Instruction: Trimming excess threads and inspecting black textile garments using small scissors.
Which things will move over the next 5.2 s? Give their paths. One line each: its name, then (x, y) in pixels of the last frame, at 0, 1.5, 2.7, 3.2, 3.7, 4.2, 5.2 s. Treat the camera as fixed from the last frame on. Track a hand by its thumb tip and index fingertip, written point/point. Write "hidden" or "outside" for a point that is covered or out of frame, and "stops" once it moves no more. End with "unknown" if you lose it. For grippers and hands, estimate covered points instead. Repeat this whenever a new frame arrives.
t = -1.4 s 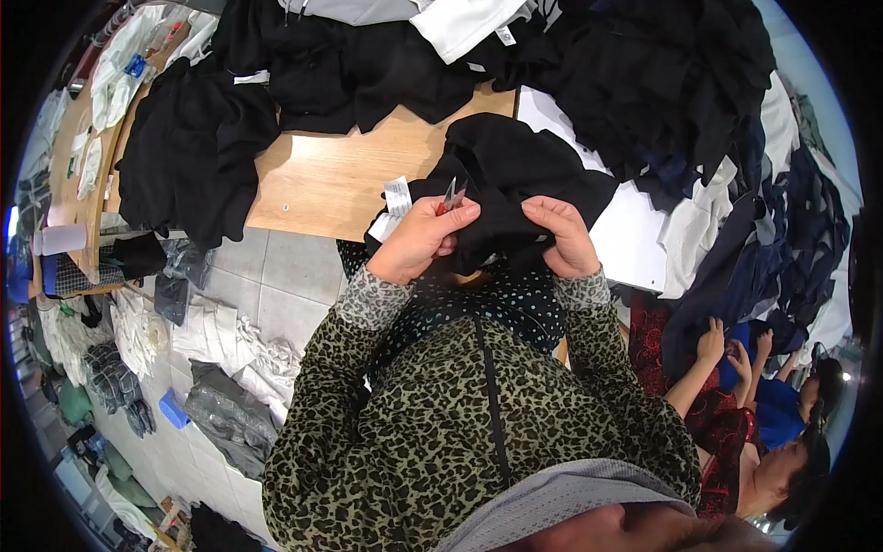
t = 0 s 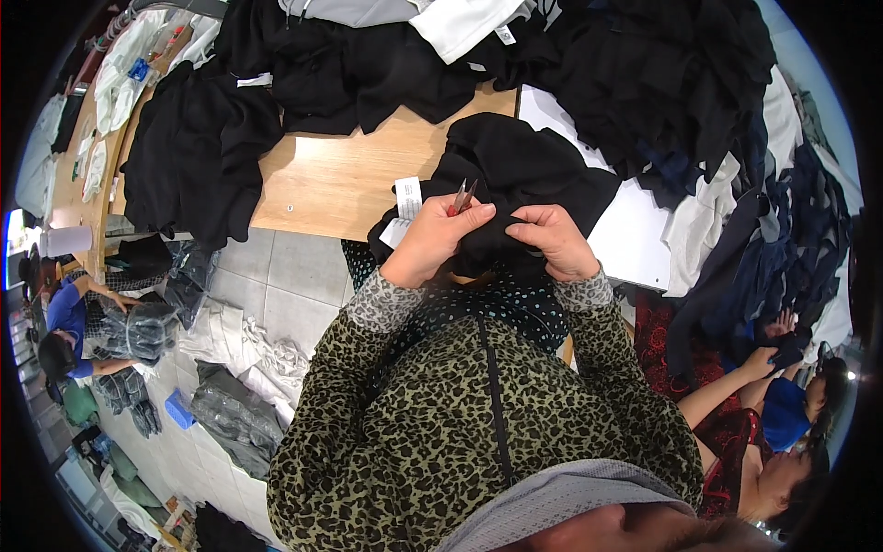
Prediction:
small red-handled scissors: (461, 200) (484, 264) (459, 207) (429, 192) (470, 223) (478, 223) (473, 206)
left hand: (491, 205)/(484, 219) (479, 257)/(497, 235) (491, 203)/(487, 208) (462, 193)/(454, 186) (492, 227)/(486, 209) (505, 219)/(495, 217) (497, 210)/(496, 218)
right hand: (509, 230)/(502, 227) (549, 211)/(543, 187) (529, 223)/(533, 193) (531, 223)/(534, 195) (528, 226)/(540, 195) (517, 233)/(533, 194) (513, 232)/(531, 194)

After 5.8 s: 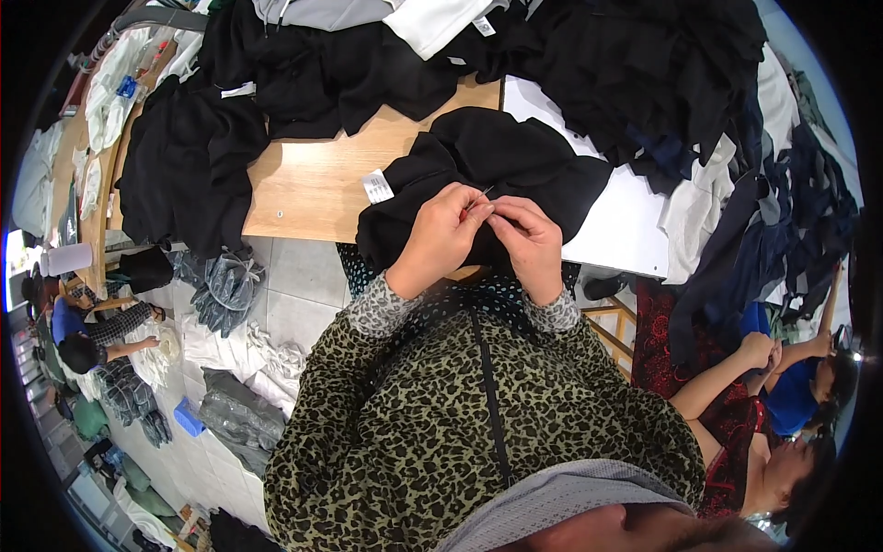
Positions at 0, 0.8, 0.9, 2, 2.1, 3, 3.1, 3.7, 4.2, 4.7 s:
small red-handled scissors: (477, 200) (474, 224) (474, 225) (453, 214) (450, 214) (465, 200) (465, 200) (447, 210) (451, 214) (485, 230)
left hand: (489, 207)/(481, 205) (477, 242)/(465, 213) (477, 242)/(466, 212) (487, 233)/(475, 187) (485, 231)/(472, 188) (489, 208)/(486, 211) (490, 208)/(487, 211) (469, 214)/(471, 198) (472, 222)/(473, 204) (496, 224)/(493, 211)
right hand: (494, 219)/(494, 204) (505, 208)/(497, 206) (505, 209)/(497, 207) (514, 215)/(519, 186) (517, 212)/(519, 187) (506, 222)/(504, 188) (501, 224)/(500, 197) (507, 215)/(509, 193) (516, 215)/(517, 191) (510, 223)/(515, 186)

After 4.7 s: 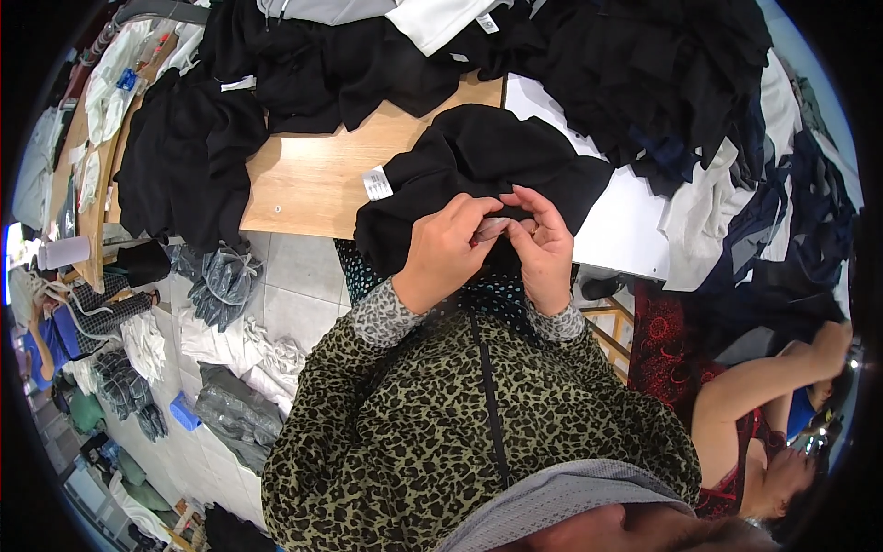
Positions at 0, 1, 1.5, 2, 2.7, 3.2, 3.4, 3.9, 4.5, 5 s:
small red-handled scissors: (486, 229) (467, 220) (491, 221) (490, 222) (490, 223) (464, 212) (476, 223) (483, 220) (467, 222) (463, 222)
left hand: (497, 224)/(495, 210) (478, 237)/(466, 199) (492, 238)/(485, 213) (490, 236)/(483, 214) (490, 226)/(486, 212) (475, 228)/(467, 189) (484, 236)/(470, 208) (488, 237)/(478, 207) (493, 225)/(486, 203) (497, 233)/(483, 208)
right hand: (511, 222)/(517, 186) (509, 215)/(507, 202) (520, 206)/(512, 204) (518, 210)/(510, 207) (504, 229)/(522, 180) (515, 216)/(527, 181) (513, 216)/(525, 180) (509, 223)/(523, 182) (507, 223)/(528, 176) (520, 223)/(547, 176)

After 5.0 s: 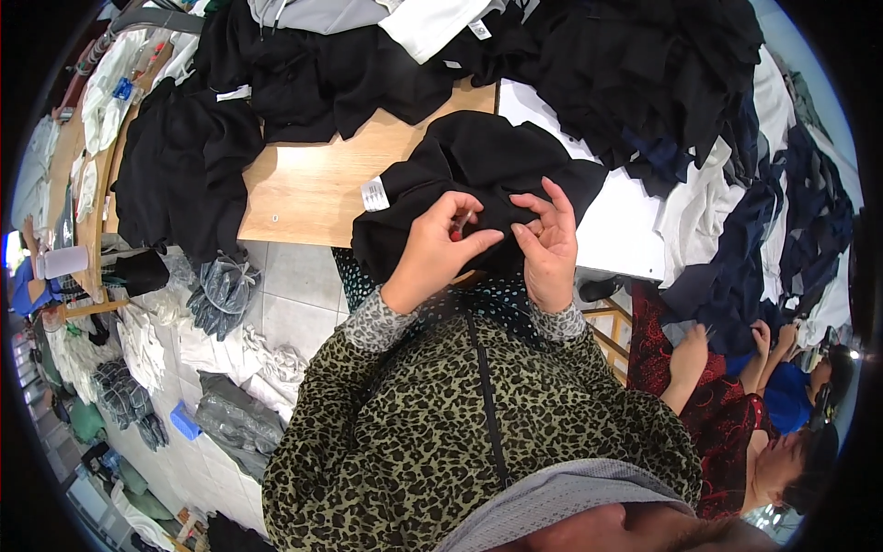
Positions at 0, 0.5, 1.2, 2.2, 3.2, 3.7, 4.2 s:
small red-handled scissors: (459, 226) (466, 231) (443, 225) (468, 229) (459, 203) (452, 205) (476, 226)
left hand: (493, 236)/(478, 212) (499, 249)/(494, 217) (466, 225)/(462, 216) (498, 231)/(497, 209) (490, 210)/(487, 215) (482, 205)/(479, 200) (486, 245)/(476, 211)
right hand: (516, 226)/(542, 178) (537, 207)/(536, 193) (545, 207)/(534, 210) (540, 216)/(526, 216) (519, 227)/(515, 205) stops

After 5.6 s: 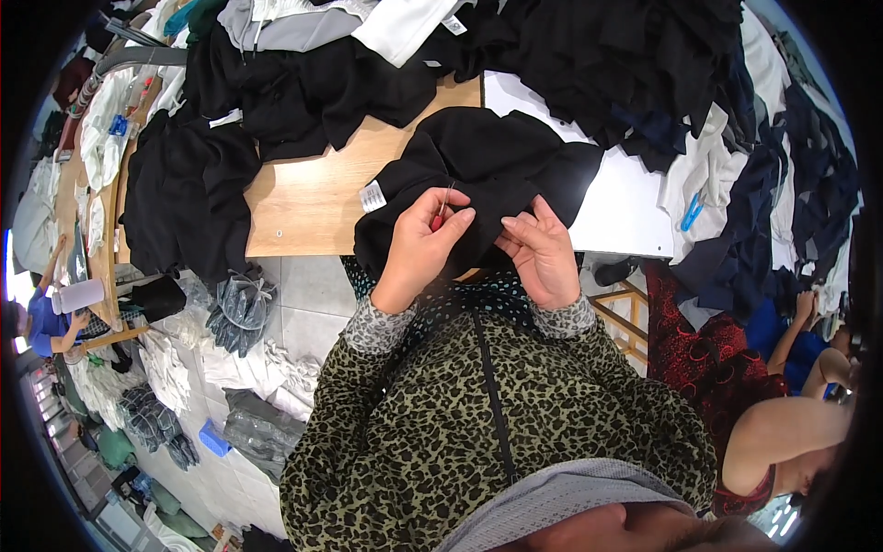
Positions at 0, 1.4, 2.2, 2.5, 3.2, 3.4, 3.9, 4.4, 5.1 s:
small red-handled scissors: (440, 214) (443, 214) (480, 221) (446, 200) (469, 226) (470, 225) (472, 225) (472, 225) (455, 219)
left hand: (470, 215)/(461, 201) (482, 229)/(469, 206) (482, 220)/(480, 212) (473, 204)/(471, 207) (485, 240)/(464, 214) (485, 240)/(464, 214) (485, 240)/(465, 215) (485, 240)/(466, 215) (482, 218)/(475, 211)

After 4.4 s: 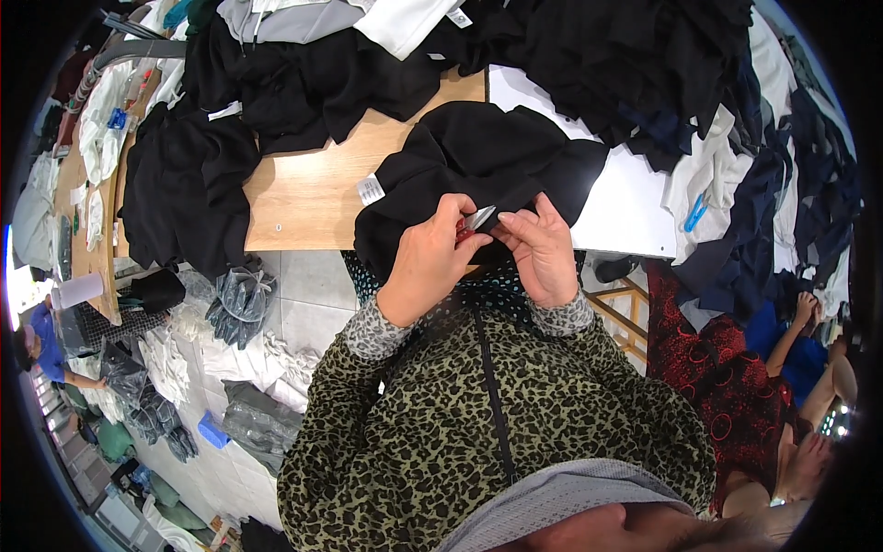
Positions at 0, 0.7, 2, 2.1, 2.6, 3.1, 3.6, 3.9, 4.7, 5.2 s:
black garment with white tag: (481, 170) (482, 169) (481, 174) (481, 175) (474, 178) (471, 178) (459, 183) (461, 183) (458, 195) (459, 182)
small red-handled scissors: (473, 222) (456, 215) (430, 198) (422, 210) (465, 260) (436, 249) (402, 216) (396, 217) (339, 208) (341, 212)
left hand: (487, 237)/(467, 211) (484, 215)/(477, 208) (455, 189)/(452, 193) (447, 199)/(443, 200) (464, 248)/(466, 232) (457, 235)/(455, 223) (431, 206)/(435, 211) (421, 206)/(426, 212) (332, 166)/(352, 164) (333, 174)/(344, 177)
right hand: (509, 213)/(517, 190) (503, 220)/(518, 189) (511, 219)/(518, 189) (512, 219)/(520, 189) (520, 217)/(528, 177) (515, 210)/(535, 190) (473, 215)/(473, 152) (496, 191)/(484, 152) (532, 188)/(523, 159) (539, 170)/(537, 187)

